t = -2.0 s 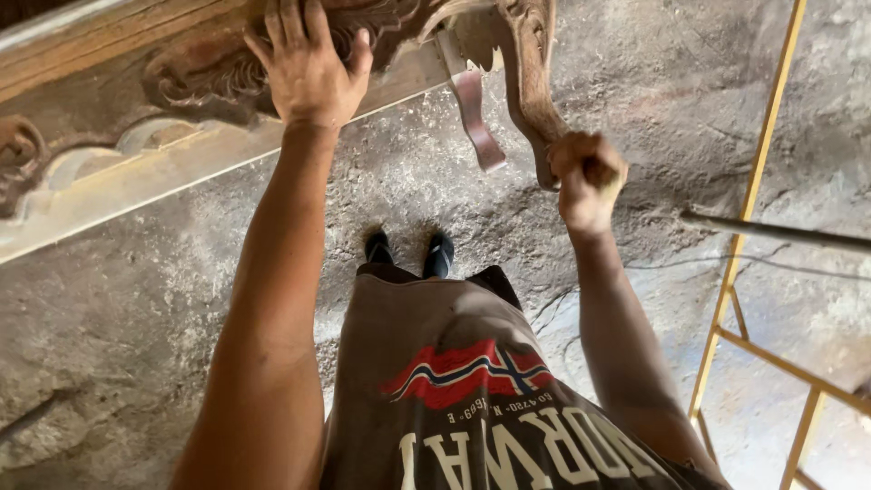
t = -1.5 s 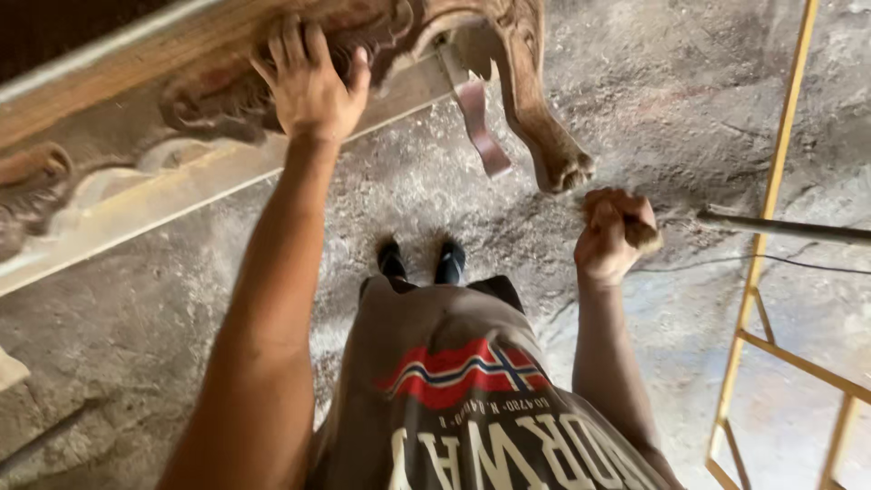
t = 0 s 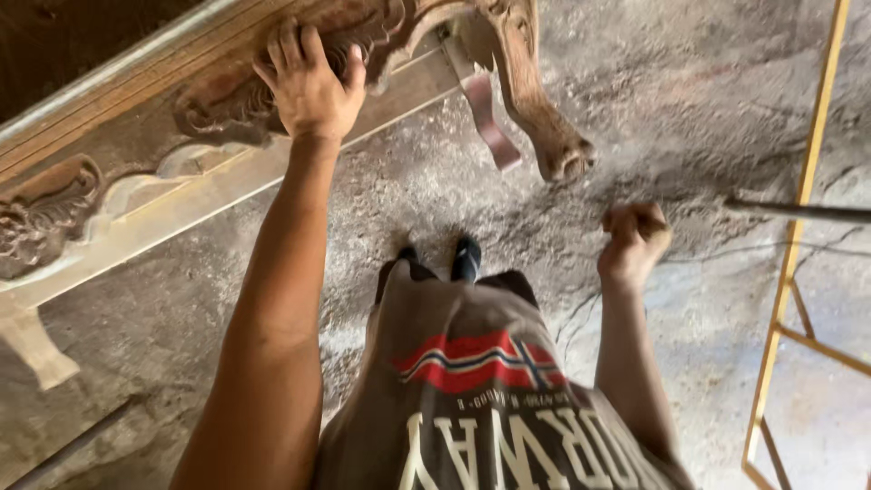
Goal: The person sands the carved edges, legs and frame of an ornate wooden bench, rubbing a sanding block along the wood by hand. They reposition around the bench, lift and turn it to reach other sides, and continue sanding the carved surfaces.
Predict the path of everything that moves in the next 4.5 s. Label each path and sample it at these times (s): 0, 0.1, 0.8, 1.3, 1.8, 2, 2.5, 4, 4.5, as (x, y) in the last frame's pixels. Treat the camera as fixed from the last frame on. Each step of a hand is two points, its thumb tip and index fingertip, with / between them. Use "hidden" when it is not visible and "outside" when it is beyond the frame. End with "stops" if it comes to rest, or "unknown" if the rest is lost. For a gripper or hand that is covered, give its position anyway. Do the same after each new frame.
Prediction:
wooden-handled scraper: (649, 229) (669, 216) (652, 275) (675, 171) (530, 9) (457, 78) (419, 92) outside (438, 42)
left hand: (353, 48)/(306, 22) (356, 40)/(302, 8) (406, 129)/(373, 94) (478, 206)/(469, 186) (496, 183)/(473, 173) (492, 154)/(468, 150) (471, 197)/(449, 205) (467, 158)/(476, 180) (480, 172)/(471, 173)
right hand: (622, 205)/(623, 220) (634, 213)/(646, 221) (630, 270)/(639, 260) (639, 176)/(647, 162) (502, 69)/(509, 59) (458, 81)/(461, 77) (426, 95)/(438, 95) (360, 18)/(368, 9) (421, 44)/(430, 32)

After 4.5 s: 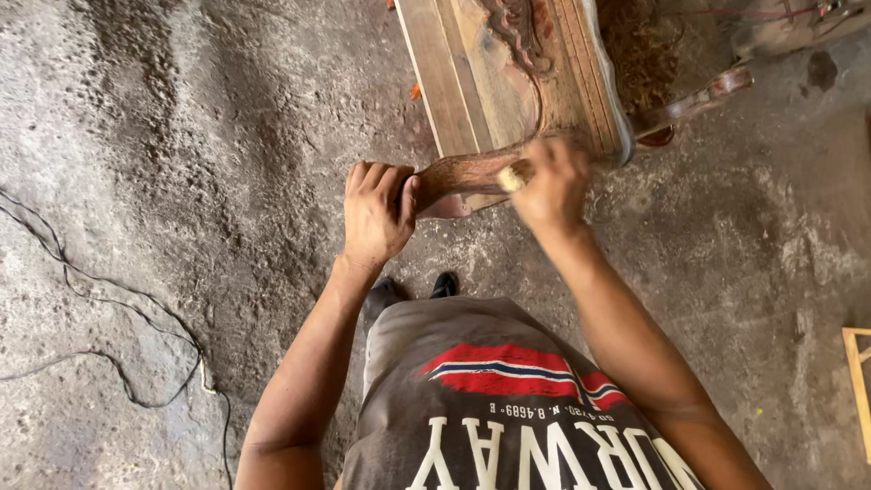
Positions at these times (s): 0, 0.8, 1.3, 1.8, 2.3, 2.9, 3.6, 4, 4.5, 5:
wooden-handled scraper: (520, 173) (536, 185) (472, 205) (440, 182) (500, 115) (481, 114) (524, 103) (575, 105) (523, 128) (429, 150)
left hand: (411, 179)/(410, 172) (408, 228)/(384, 167) (409, 229)/(384, 161) (352, 311)/(342, 312) (410, 242)/(356, 172) (425, 219)/(378, 159) (429, 221)/(375, 161) (429, 220)/(385, 167) (427, 222)/(388, 172) (424, 225)/(386, 177)
right hand: (521, 158)/(530, 164) (494, 168)/(494, 180) (443, 198)/(446, 207) (445, 164)/(451, 177) (458, 147)/(465, 162) (450, 149)/(458, 165) (491, 148)/(499, 156) (519, 134)/(524, 153) (500, 140)/(500, 162) (483, 153)/(480, 159)

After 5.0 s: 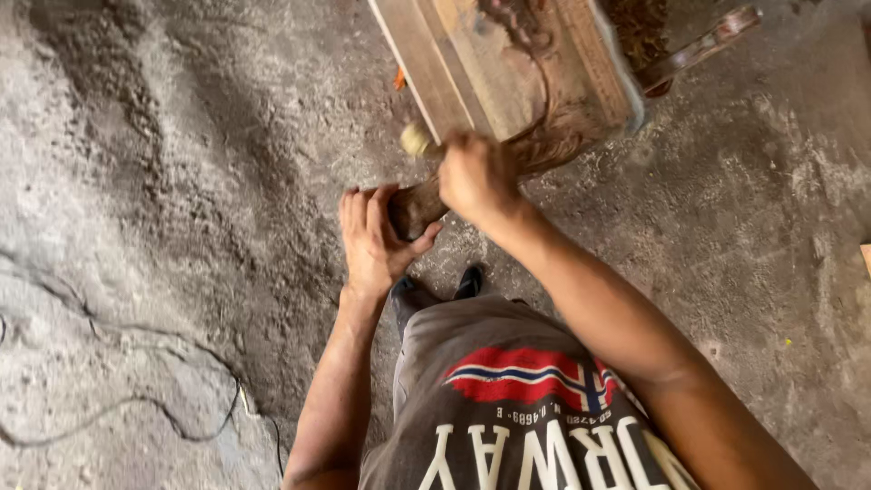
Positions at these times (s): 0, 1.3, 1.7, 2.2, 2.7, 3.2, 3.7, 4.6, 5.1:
wooden-handled scraper: (427, 146) (574, 173) (555, 163) (560, 164) (539, 183) (481, 200) (477, 204) (600, 84) (581, 99)
left hand: (438, 226)/(392, 184) (435, 228)/(391, 188) (435, 228)/(391, 186) (379, 252)/(358, 239) (483, 427)/(530, 378) outside/(710, 478) (418, 156)/(393, 134) (438, 159)/(413, 141) (433, 157)/(407, 140)
right hand: (483, 140)/(481, 146) (529, 151)/(538, 156) (514, 153)/(522, 164) (518, 147)/(530, 156) (497, 155)/(501, 159) (469, 156)/(470, 168) (468, 168)/(466, 170) (546, 104)/(547, 107) (553, 101)/(565, 100)

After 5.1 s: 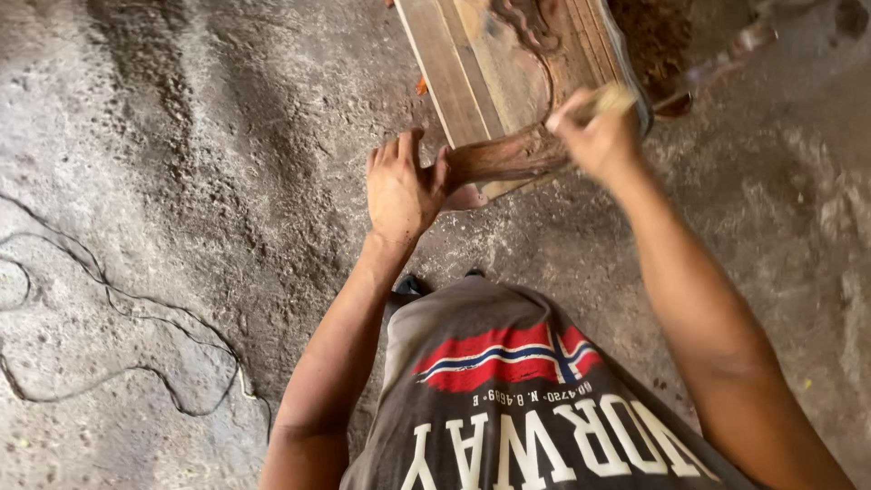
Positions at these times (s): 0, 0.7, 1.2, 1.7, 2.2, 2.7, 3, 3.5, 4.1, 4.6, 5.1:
wooden-handled scraper: (596, 106) (538, 138) (538, 153) (550, 134) (472, 193) (497, 151) (571, 119) (692, 120) (608, 110) (609, 108) (585, 113)
left hand: (444, 151)/(421, 133) (435, 147)/(416, 148) (438, 151)/(420, 156) (445, 145)/(424, 151) (440, 145)/(422, 155) (443, 146)/(424, 153) (442, 144)/(422, 152) (439, 145)/(418, 152) (442, 148)/(418, 153) (449, 153)/(425, 153) (453, 154)/(426, 154)
right hand: (568, 106)/(580, 105) (529, 148)/(527, 151) (529, 150)/(529, 147) (526, 142)/(526, 151) (491, 168)/(500, 176) (496, 152)/(500, 162) (583, 132)/(588, 131) (637, 123)/(643, 125) (594, 110)/(597, 126) (588, 116)/(592, 124) (584, 104)/(589, 103)

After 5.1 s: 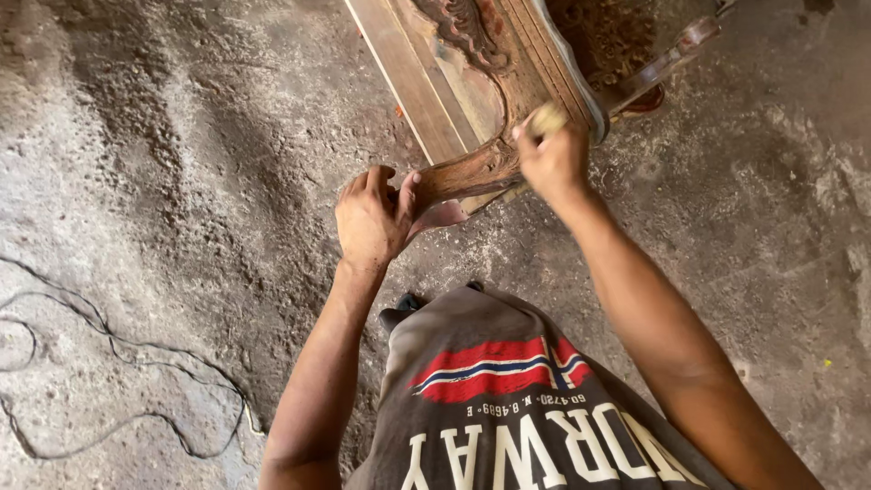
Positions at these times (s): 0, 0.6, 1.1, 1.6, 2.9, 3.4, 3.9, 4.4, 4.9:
wooden-handled scraper: (542, 122) (509, 100) (553, 60) (547, 81) outside outside outside outside outside
left hand: (415, 177)/(391, 179) (418, 173)/(393, 176) (419, 173)/(394, 177) (422, 173)/(394, 176) (369, 160)/(341, 206) (372, 143)/(344, 181) (379, 141)/(353, 170) stops
right hand: (540, 113)/(545, 112) (523, 103)/(530, 105) (522, 99)/(530, 110) (528, 101)/(531, 111) outside (452, 16)/(456, 8) (446, 8)/(448, 1) (453, 1)/outside (456, 15)/(461, 13)

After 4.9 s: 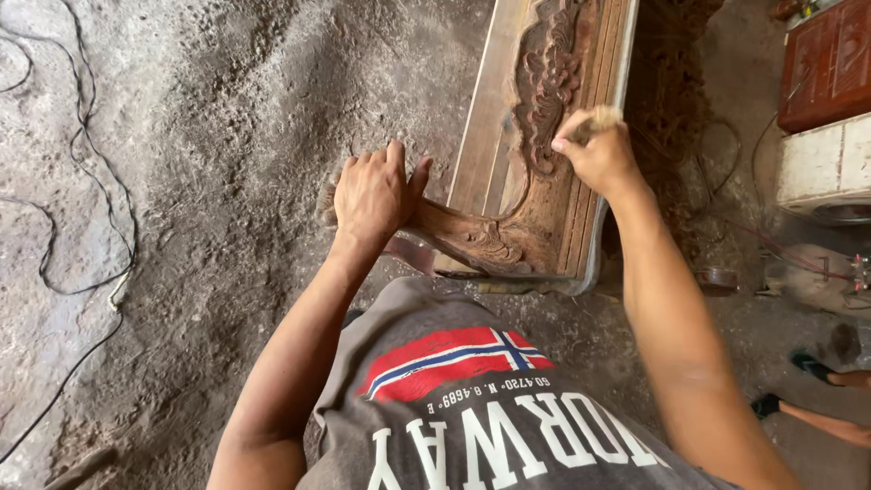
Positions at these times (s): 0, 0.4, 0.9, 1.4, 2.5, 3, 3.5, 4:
wooden-handled scraper: (591, 125) (602, 115) (603, 93) (601, 119) (599, 141) (575, 118) (579, 95) (582, 93)
right hand: (561, 123)/(567, 125) (561, 125)/(566, 128) (565, 121)/(569, 122) (556, 137)/(562, 139) (556, 144)/(562, 147) (557, 140)/(564, 144) (554, 140)/(556, 137) (556, 127)/(559, 128)

